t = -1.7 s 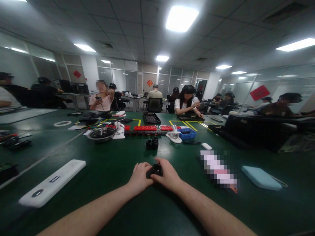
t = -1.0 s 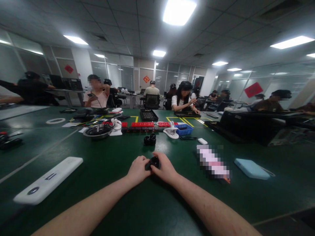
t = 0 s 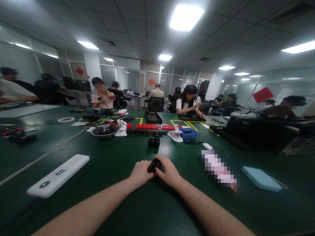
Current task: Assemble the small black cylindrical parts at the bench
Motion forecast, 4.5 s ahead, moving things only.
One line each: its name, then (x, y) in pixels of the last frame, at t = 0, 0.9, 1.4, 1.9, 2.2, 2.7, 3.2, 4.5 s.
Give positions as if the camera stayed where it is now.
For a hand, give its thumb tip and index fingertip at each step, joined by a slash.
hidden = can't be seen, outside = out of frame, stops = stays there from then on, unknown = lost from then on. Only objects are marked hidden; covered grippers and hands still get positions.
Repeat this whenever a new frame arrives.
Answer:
right hand: (158, 169)/(155, 157) (155, 167)/(158, 155) (155, 166)/(159, 157) (155, 169)/(158, 155) (158, 168)/(157, 155) (157, 170)/(157, 154) (156, 168)/(157, 152) (157, 169)/(159, 150)

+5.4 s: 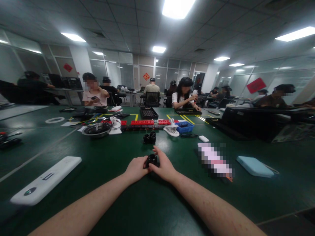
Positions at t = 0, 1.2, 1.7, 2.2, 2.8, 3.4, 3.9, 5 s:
left hand: (151, 168)/(148, 166) (151, 169)/(148, 167) (152, 170)/(150, 165) (154, 170)/(150, 166) (152, 168)/(150, 165) (148, 167)/(148, 161) (149, 166)/(149, 158) (152, 167)/(149, 162)

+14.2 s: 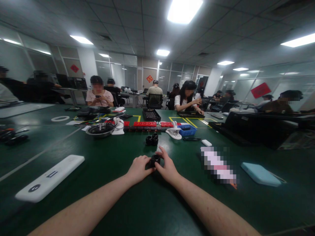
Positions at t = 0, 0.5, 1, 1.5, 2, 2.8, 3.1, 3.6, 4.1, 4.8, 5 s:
right hand: (157, 164)/(159, 147) (156, 163)/(158, 149) (153, 165)/(157, 150) (158, 161)/(159, 147) (156, 166)/(156, 150) (156, 165)/(157, 148) (154, 164)/(157, 150) (153, 164)/(159, 148) (156, 162)/(157, 148) (155, 164)/(155, 151) (156, 165)/(151, 153)

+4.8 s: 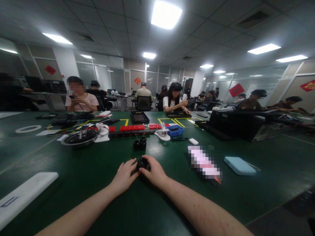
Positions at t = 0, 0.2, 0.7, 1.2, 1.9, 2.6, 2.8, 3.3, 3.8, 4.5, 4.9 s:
black cylindrical housing: (138, 167) (136, 169) (135, 172) (136, 171) (107, 169) (75, 178) (62, 182) stops
black cylindrical ring: (143, 163) (141, 166) (141, 167) (143, 167) (151, 158) (150, 160) (151, 161) (142, 170) (69, 158) (65, 176) (62, 177)
left hand: (139, 171)/(141, 163) (140, 172)/(141, 165) (138, 174)/(138, 154) (140, 176)/(142, 160) (109, 174)/(110, 166) unknown
right hand: (141, 170)/(142, 156) (142, 171)/(137, 159) (140, 175)/(139, 155) (138, 174)/(141, 159) (151, 155)/(151, 153) (150, 157)/(148, 155) (152, 157)/(151, 157) (142, 167)/(144, 162) (147, 161)/(146, 155) (146, 163)/(144, 160) (146, 161)/(145, 158)

